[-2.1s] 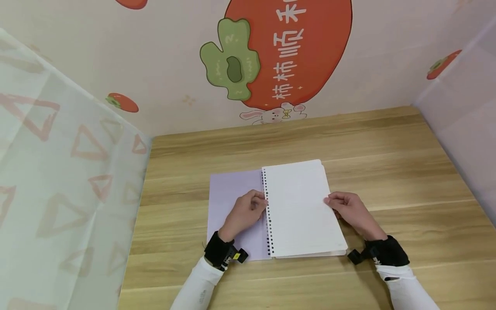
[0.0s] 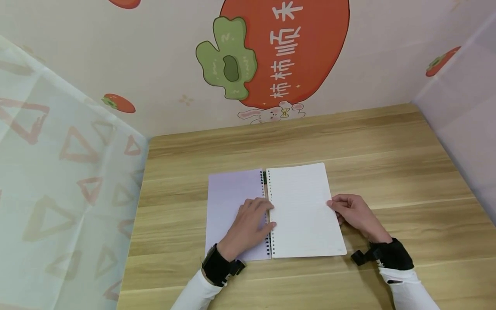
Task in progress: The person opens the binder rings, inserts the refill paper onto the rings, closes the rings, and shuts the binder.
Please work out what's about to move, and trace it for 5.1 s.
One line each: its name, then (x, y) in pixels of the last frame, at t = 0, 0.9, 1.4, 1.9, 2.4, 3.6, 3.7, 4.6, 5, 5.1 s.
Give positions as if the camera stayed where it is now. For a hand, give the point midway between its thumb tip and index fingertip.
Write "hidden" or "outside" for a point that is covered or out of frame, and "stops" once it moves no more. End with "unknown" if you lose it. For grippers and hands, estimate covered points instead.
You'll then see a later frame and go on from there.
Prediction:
left hand: (271, 218) (277, 249) (277, 251) (259, 198) (260, 175) stops
right hand: (326, 204) (328, 202) (332, 191) (304, 178) (272, 171) (265, 171) stops

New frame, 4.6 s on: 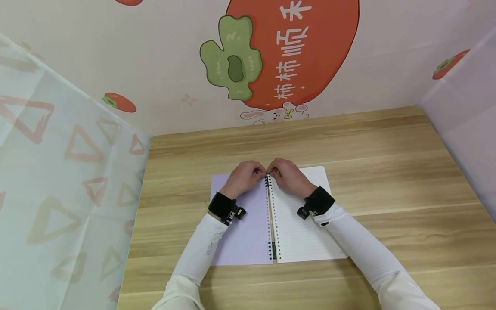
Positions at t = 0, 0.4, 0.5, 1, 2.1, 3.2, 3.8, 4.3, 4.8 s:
left hand: (262, 174) (262, 174) (262, 174) (260, 177) (263, 187) (265, 245) (266, 245) (268, 246) (269, 246)
right hand: (266, 173) (266, 173) (266, 173) (270, 176) (268, 186) (276, 243) (274, 245) stops

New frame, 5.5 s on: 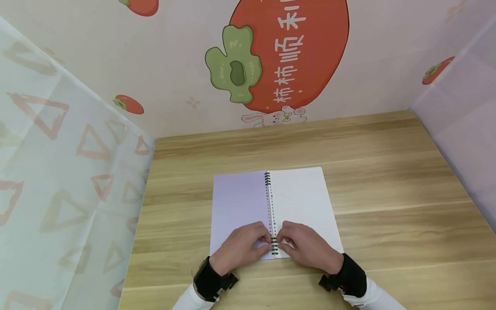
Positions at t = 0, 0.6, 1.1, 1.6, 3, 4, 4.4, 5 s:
white punched refill paper: (303, 212) (303, 212) (303, 212) (303, 212) (295, 196) (319, 208) hidden hidden
purple ring binder: (271, 214) (272, 214) (271, 214) (271, 214) (265, 197) (291, 190) (296, 190) (297, 195)
left hand: (268, 248) (269, 254) (238, 228) (204, 234) unknown

